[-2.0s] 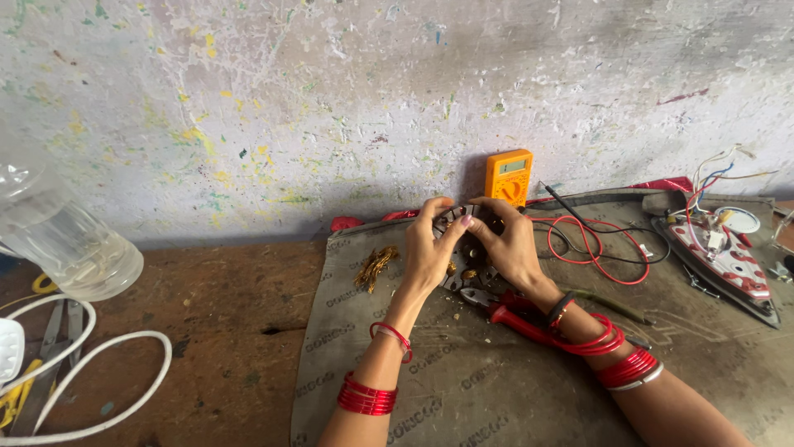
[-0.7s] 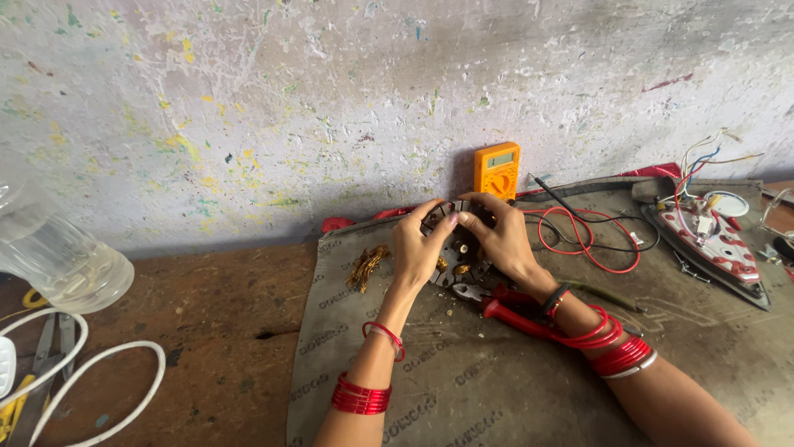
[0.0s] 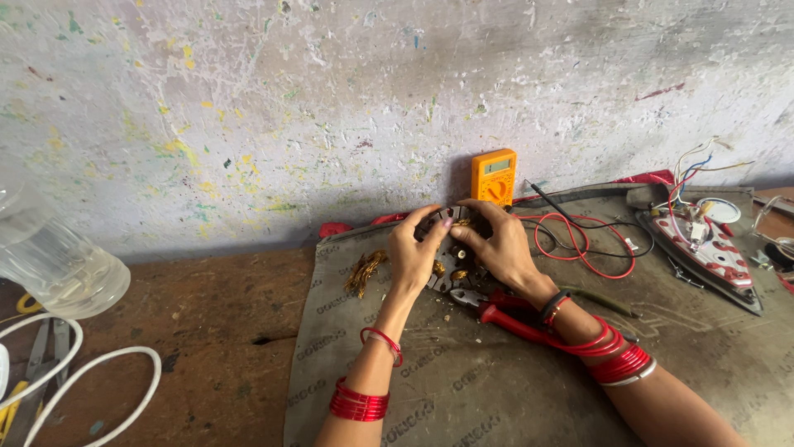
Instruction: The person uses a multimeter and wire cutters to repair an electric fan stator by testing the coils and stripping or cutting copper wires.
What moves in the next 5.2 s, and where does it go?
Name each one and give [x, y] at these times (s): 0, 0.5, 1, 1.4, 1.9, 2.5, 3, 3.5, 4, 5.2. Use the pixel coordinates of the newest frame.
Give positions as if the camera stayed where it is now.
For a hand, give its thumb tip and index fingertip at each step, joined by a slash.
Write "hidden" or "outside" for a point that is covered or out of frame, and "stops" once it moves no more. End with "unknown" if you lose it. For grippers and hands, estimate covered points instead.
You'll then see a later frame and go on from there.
round fan stator with copper coils: [455, 248] [458, 248] [456, 249] [455, 250] [452, 243] [451, 245] [455, 248] [454, 250] [451, 246] [435, 241]
red-handled wire cutters: [496, 310] [496, 310] [512, 297] [514, 269] [507, 275] [493, 279] [495, 284] [492, 288] [484, 289] [508, 306]
left hand: [447, 219]/[437, 204] [447, 220]/[442, 205] [452, 229]/[443, 206] [452, 237]/[442, 205] [437, 234]/[447, 207] [443, 242]/[456, 211] [446, 248]/[464, 217] [443, 248]/[463, 216] [438, 247]/[458, 217] [430, 229]/[429, 207]
right hand: [456, 231]/[462, 204] [491, 307]/[490, 265] [535, 317]/[528, 300] [514, 289]/[499, 286] [518, 297]/[512, 299] [506, 297]/[501, 308] [515, 307]/[494, 310] [489, 322]/[483, 317] [470, 317]/[484, 321] [442, 231]/[436, 214]

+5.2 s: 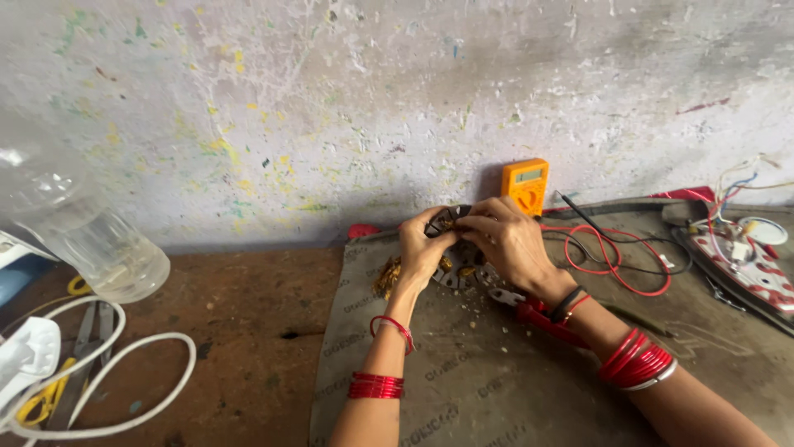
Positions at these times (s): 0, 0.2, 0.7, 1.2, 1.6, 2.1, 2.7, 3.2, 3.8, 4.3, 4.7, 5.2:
round fan stator with copper coils: [459, 246] [456, 249] [461, 262] [467, 258] [469, 264] [474, 260] [470, 261] [470, 264] [469, 261] stops
left hand: [454, 234]/[454, 212] [454, 237]/[454, 212] [457, 246]/[457, 214] [469, 239]/[464, 230] [459, 231]/[457, 230] [456, 210]/[458, 212] [469, 225]/[464, 225] [462, 225]/[462, 222] [458, 221]/[461, 221] [459, 223]/[463, 219] [451, 219]/[453, 232] [457, 222]/[461, 216]
right hand: [467, 236]/[461, 219] [467, 232]/[465, 218] [473, 243]/[470, 235] [482, 238]/[477, 228] [486, 239]/[487, 231] [473, 233]/[488, 211] [485, 225]/[481, 211] [486, 224]/[481, 213] [468, 241]/[479, 217] [477, 235]/[475, 214] [485, 221]/[473, 217] [488, 210]/[488, 204]

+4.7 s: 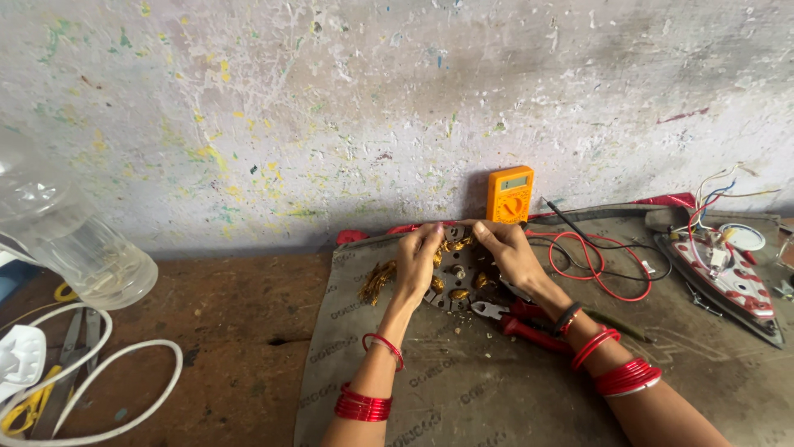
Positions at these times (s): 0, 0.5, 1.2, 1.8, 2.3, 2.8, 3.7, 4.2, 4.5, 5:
red-handled wire cutters: [517, 322] [517, 322] [517, 322] [517, 322] [518, 319] [514, 302] [498, 294] [499, 294] [500, 297] [505, 305]
left hand: [439, 227]/[441, 240] [445, 231]/[450, 225] [454, 246]/[456, 223] [465, 244]/[461, 227] [461, 261]/[458, 226] [460, 260]/[458, 245] [465, 257]/[464, 242] [460, 261]/[462, 250] [463, 262]/[464, 248] [467, 263]/[467, 247]
right hand: [473, 230]/[461, 225] [475, 219]/[475, 212] [466, 250]/[466, 225] [505, 263]/[502, 232] [559, 359]/[541, 295] [517, 321]/[531, 321] [505, 301]/[505, 313] [506, 305]/[504, 318] [517, 330]/[503, 331] [499, 330]/[499, 334]

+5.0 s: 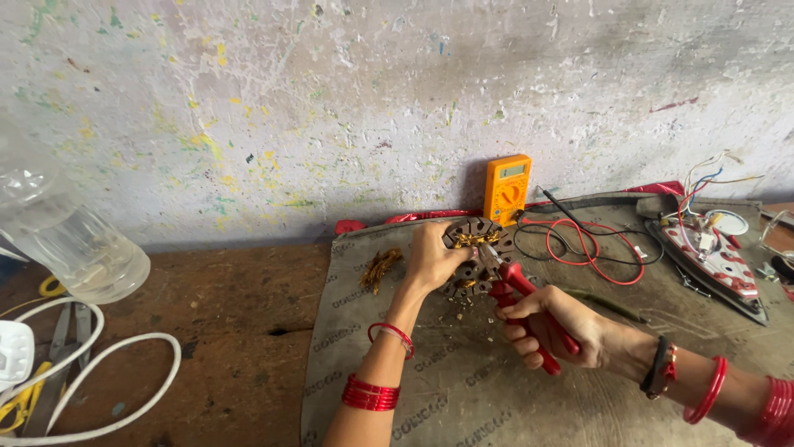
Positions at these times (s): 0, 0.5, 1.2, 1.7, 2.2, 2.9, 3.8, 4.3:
red-handled wire cutters: [511, 287] [509, 284] [521, 293] [517, 308] stops
left hand: [469, 248]/[469, 231] [467, 245]/[472, 230] [465, 243]/[461, 226] [460, 239]/[459, 224] [456, 232]/[459, 219] [466, 233]/[463, 226] [462, 230]/[461, 212] [472, 230]/[453, 202]
right hand: [504, 312]/[504, 315] [496, 310]/[504, 314] [515, 313]/[537, 287] [474, 239]/[476, 228] [474, 240]/[474, 228] [470, 247]/[479, 224] [493, 218]/[489, 206] [480, 221]/[478, 209]

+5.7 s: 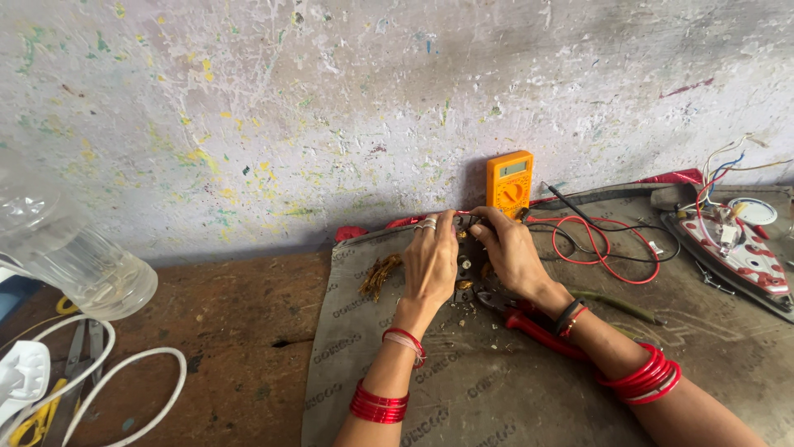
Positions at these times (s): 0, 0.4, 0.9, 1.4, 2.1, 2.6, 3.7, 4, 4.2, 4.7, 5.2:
red-handled wire cutters: [520, 317] [520, 317] [520, 317] [520, 317] [520, 317] [522, 321] [499, 284] [500, 284] [503, 282] [502, 285] [501, 293]
left hand: [453, 228]/[448, 209] [455, 224]/[450, 212] [456, 225]/[453, 219] [450, 225]/[454, 217] [461, 233]/[457, 222] [447, 221]/[448, 235] [458, 250]/[463, 223] [459, 250]/[464, 223] [462, 249]/[465, 222] stops
right hand: [475, 228]/[475, 212] [485, 222]/[480, 213] [475, 227]/[480, 221] [476, 228]/[481, 221] [523, 356]/[515, 299] [534, 353]/[544, 318] [513, 306]/[503, 309] [516, 305]/[509, 308] [515, 309]/[500, 310] [511, 314]/[485, 309] [501, 319]/[480, 315]

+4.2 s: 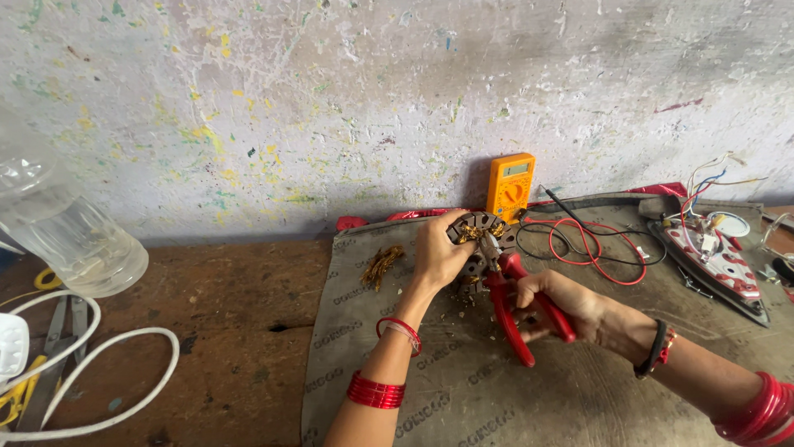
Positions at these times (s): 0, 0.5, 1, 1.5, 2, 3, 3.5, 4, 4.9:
right hand: [519, 302]/[504, 303] [517, 306]/[490, 302] [509, 310]/[486, 306] [513, 310]/[490, 307] [514, 310]/[487, 308] [493, 314]/[502, 315] [509, 310]/[492, 316] [512, 298]/[496, 310] [506, 304]/[495, 318]

